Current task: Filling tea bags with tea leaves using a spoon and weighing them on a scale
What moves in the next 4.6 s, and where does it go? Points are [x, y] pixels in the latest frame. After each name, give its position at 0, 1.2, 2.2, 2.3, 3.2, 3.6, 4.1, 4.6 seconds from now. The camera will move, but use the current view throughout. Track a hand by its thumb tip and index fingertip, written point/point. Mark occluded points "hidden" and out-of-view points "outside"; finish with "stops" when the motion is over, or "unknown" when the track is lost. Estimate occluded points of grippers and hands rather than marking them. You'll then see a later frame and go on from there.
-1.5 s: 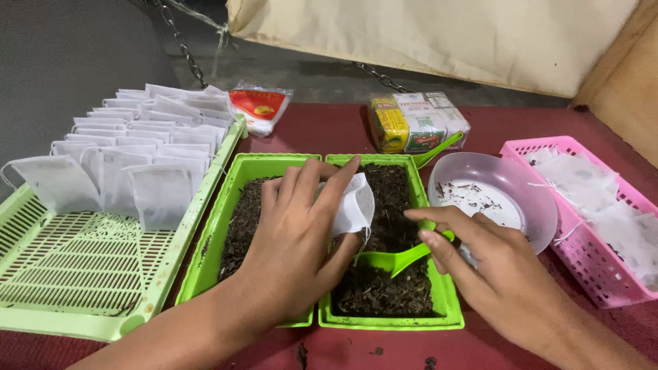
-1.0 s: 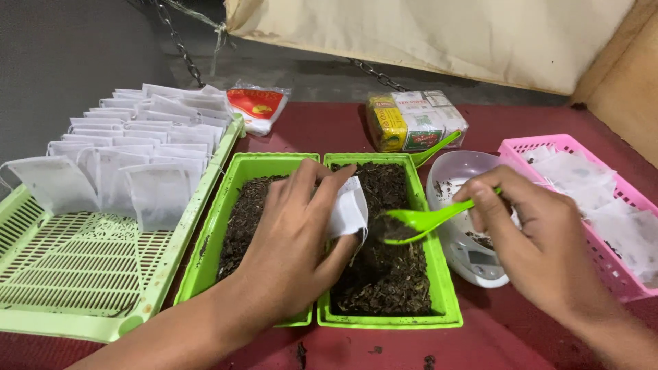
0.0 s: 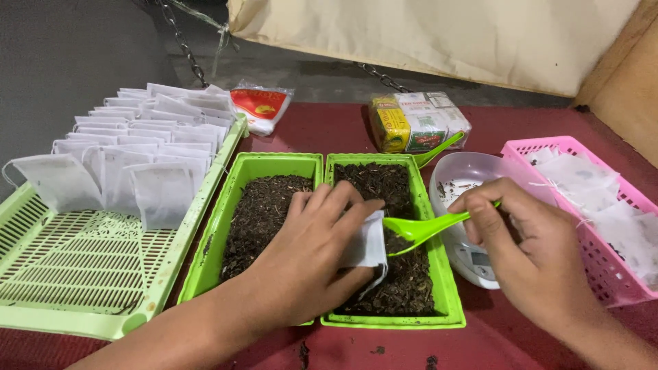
white drawstring tea bag: [365, 243] [369, 224] [409, 231] [408, 225] [416, 221] [396, 263] [422, 228] [404, 206]
green plastic spoon: [422, 229] [462, 171] [488, 250] [488, 250] [488, 250] [488, 250] hidden hidden
left hand: [376, 268]/[385, 209] [373, 226]/[375, 246] [406, 217]/[428, 203] [411, 236]/[418, 181] [405, 268]/[413, 213] [391, 275]/[394, 259] [402, 261]/[403, 233] [403, 258]/[400, 240]
right hand: [475, 200]/[455, 213] [482, 196]/[502, 214] [429, 255]/[441, 214] [426, 256]/[447, 230] [437, 267]/[447, 256] [439, 266]/[447, 253] [438, 265]/[436, 254] [439, 268]/[418, 231]

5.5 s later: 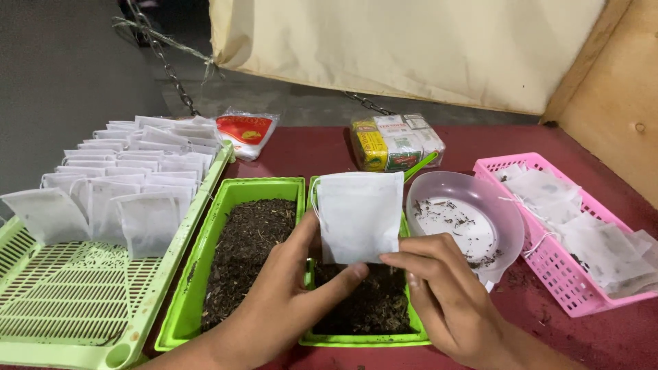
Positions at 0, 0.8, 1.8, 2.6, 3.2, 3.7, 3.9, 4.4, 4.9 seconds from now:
white drawstring tea bag: [360, 218] [346, 219] [350, 229] [363, 218] [413, 244] [464, 198] [473, 200] [453, 209] [453, 209]
left hand: [365, 268]/[356, 232] [355, 257]/[356, 246] [364, 272]/[368, 250] [353, 252]/[348, 252] [417, 280]/[422, 256] [460, 215]/[456, 201] [459, 214]/[464, 196] [457, 248]/[446, 195] [429, 322]/[419, 270]
right hand: [410, 277]/[386, 256] [413, 278]/[383, 258] [414, 279]/[382, 260] [410, 277]/[387, 254] [428, 266]/[428, 247] [496, 227]/[502, 190] [501, 220]/[514, 196] [495, 217]/[495, 189] [521, 205]/[521, 203]

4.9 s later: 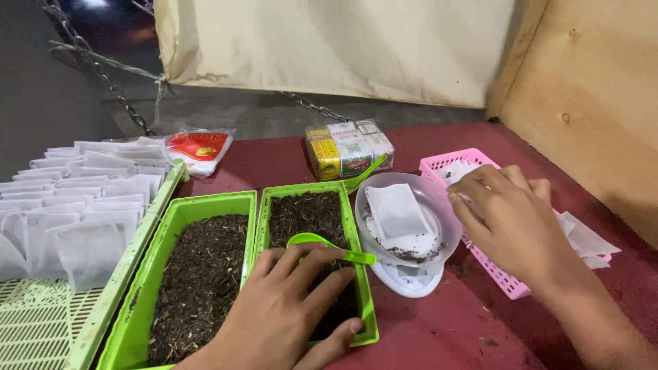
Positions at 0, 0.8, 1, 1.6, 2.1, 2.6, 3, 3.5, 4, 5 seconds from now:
green plastic spoon: [331, 249] [331, 249] [331, 249] [329, 248] [325, 264] [318, 263] [311, 275] [319, 282] [323, 281] [306, 251]
left hand: [360, 325]/[351, 275] [331, 283]/[344, 274] [323, 279]/[336, 269] [331, 301]/[346, 246] [331, 304]/[350, 270] [320, 264]/[334, 255] [305, 254]/[306, 230] [319, 267]/[327, 235] [327, 279]/[336, 272] [303, 258]/[308, 251]
right hand: [452, 202]/[455, 199] [441, 206]/[434, 192] [442, 203]/[435, 193] [437, 212]/[434, 194] [435, 215]/[435, 198] [434, 217]/[431, 200] stops

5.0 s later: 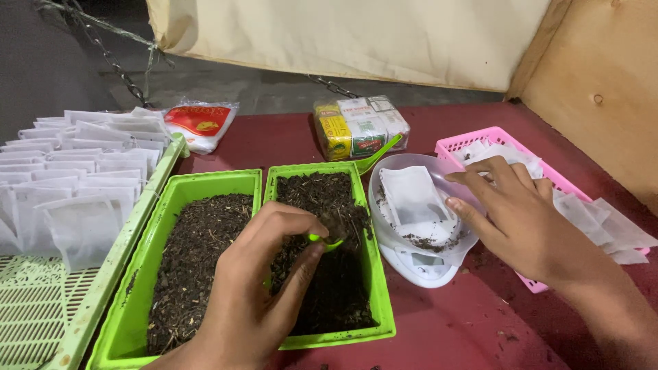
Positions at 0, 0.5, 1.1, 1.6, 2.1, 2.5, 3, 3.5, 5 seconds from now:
green plastic spoon: [325, 242] [329, 241] [338, 243] [348, 241] [347, 240] [344, 239] [347, 232] [344, 230] [347, 237]
left hand: [317, 247]/[323, 239] [319, 249]/[321, 247] [333, 262]/[308, 262] [341, 267]/[327, 256] [339, 269]/[327, 255] [337, 263]/[328, 258] [334, 257]/[305, 263] [334, 262]/[303, 271] [317, 252]/[305, 259]

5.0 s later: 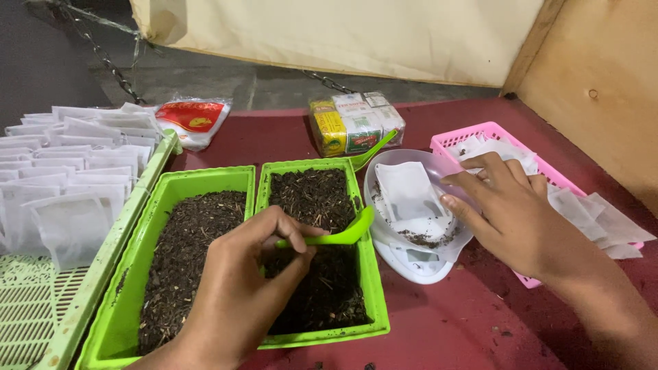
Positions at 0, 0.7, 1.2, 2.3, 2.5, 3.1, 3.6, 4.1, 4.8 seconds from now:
green plastic spoon: [340, 236] [335, 234] [326, 206] [314, 200] [320, 199] [317, 202] [320, 204] [312, 199] [310, 201]
left hand: [310, 252]/[298, 260] [322, 255]/[328, 242] [304, 231]/[309, 200] [291, 222]/[302, 195] [287, 219]/[303, 195] [288, 219]/[302, 195] [290, 225]/[305, 199] [291, 222]/[304, 192] [272, 212]/[294, 191]

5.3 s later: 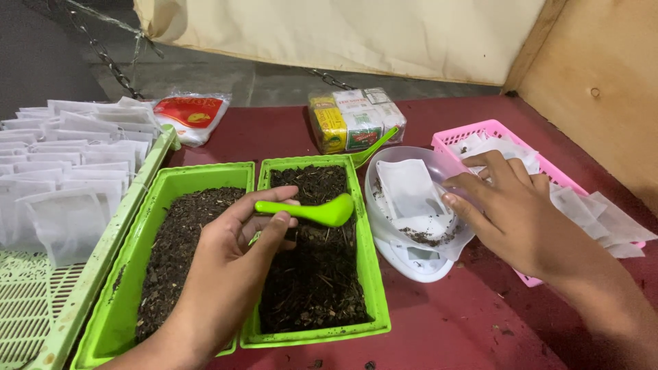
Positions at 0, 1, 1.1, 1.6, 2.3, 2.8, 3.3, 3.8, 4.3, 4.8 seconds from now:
green plastic spoon: [311, 212] [304, 213] [304, 219] [309, 218] [303, 219] [300, 222] [325, 250] [333, 261] [334, 262] [345, 259]
left hand: [287, 217]/[299, 191] [280, 207]/[293, 194] [281, 208]/[294, 195] [289, 216]/[306, 205] [285, 215]/[307, 203] [284, 211]/[304, 199] [329, 287]/[344, 280] [340, 276]/[352, 279] [313, 288]/[353, 284] [350, 284]/[362, 275]
right hand: [453, 202]/[444, 192] [454, 202]/[444, 192] [453, 203]/[443, 191] [453, 203]/[443, 194] [454, 206]/[444, 192] [454, 204]/[444, 194] [432, 220]/[418, 193] [428, 221]/[418, 203] [431, 220]/[439, 209] [372, 319]/[348, 285]

